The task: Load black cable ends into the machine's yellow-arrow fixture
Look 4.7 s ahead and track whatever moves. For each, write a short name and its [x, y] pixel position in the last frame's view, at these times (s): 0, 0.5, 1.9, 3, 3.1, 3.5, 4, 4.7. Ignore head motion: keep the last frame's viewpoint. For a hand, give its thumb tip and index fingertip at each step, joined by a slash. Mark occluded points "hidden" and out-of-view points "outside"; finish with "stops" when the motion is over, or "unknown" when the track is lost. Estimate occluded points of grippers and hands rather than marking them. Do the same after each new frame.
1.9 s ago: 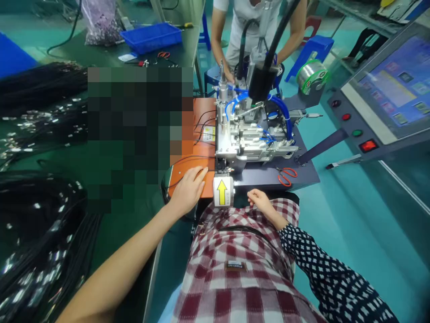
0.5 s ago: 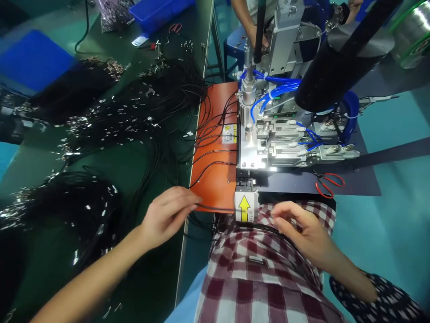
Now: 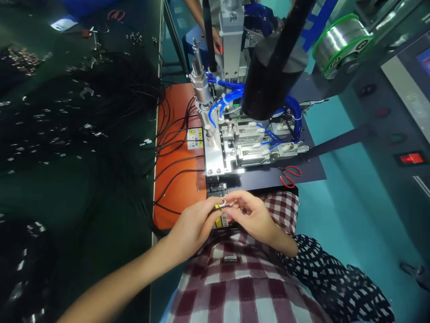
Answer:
left hand: [218, 215]/[224, 206] [226, 206]/[229, 207] [223, 205]/[227, 206] [222, 209]/[226, 204] [222, 209]/[227, 205] [224, 206]/[227, 209] [219, 207]/[217, 214] [223, 201]/[220, 203]
right hand: [227, 209]/[224, 201] [233, 206]/[234, 199] [230, 203]/[233, 208] [230, 201]/[231, 206] [230, 202]/[231, 207] [231, 200]/[233, 207] [225, 209]/[224, 212] [223, 204]/[224, 210]

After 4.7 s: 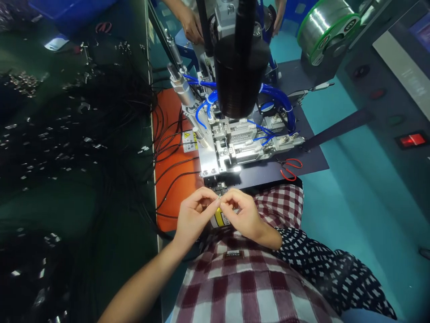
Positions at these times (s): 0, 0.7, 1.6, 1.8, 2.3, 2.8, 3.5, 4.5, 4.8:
left hand: [220, 200]/[218, 202] [215, 197]/[216, 204] [217, 197]/[217, 203] [218, 198]/[217, 204] [218, 197]/[218, 203] [218, 198]/[218, 203] [219, 199]/[218, 205] [216, 196]/[218, 191] [212, 192]/[217, 188]
right hand: [221, 203]/[223, 208] [221, 200]/[223, 205] [221, 198]/[224, 200] [221, 198]/[222, 199] [220, 197]/[223, 200] [220, 198]/[223, 202] [221, 198]/[223, 201] [225, 188]/[230, 193] [223, 183]/[227, 187]

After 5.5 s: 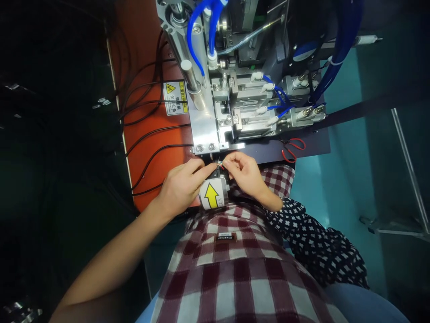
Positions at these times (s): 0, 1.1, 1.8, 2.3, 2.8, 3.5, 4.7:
left hand: [207, 173]/[216, 165] [209, 175]/[217, 165] [207, 175]/[216, 164] [207, 172]/[214, 165] [206, 173]/[213, 165] [207, 175]/[215, 165] [171, 160]/[180, 141]
right hand: [222, 160]/[225, 165] [225, 161]/[226, 166] [226, 157]/[225, 161] [223, 160]/[225, 165] [225, 165]/[226, 169] [222, 159]/[224, 166] [248, 161]/[244, 164]

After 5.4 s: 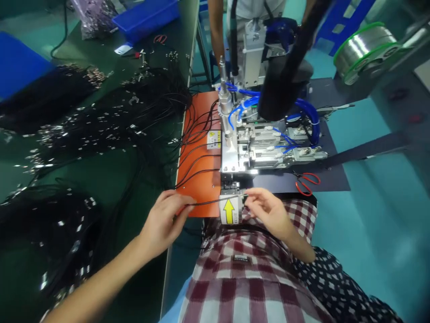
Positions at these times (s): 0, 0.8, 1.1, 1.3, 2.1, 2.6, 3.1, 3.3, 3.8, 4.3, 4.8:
black cable: [200, 204] [190, 197] [190, 199] [190, 202] [195, 202] [194, 199] stops
left hand: [187, 207]/[194, 205] [240, 203]/[239, 206] [239, 203]/[237, 206] [237, 203]/[238, 205] [242, 211]/[246, 212] [243, 201]/[237, 202] [241, 202]/[237, 202] [241, 203]/[236, 203] [239, 199]/[235, 198] [236, 198]/[236, 197] [236, 197]/[234, 200]
right hand: [249, 203]/[247, 193] [252, 200]/[250, 202] [249, 200]/[248, 204] [247, 206]/[243, 204] [249, 200]/[250, 209] [252, 206]/[246, 195] [248, 199]/[245, 197] [242, 199]/[243, 202] [239, 201]/[241, 206] stops

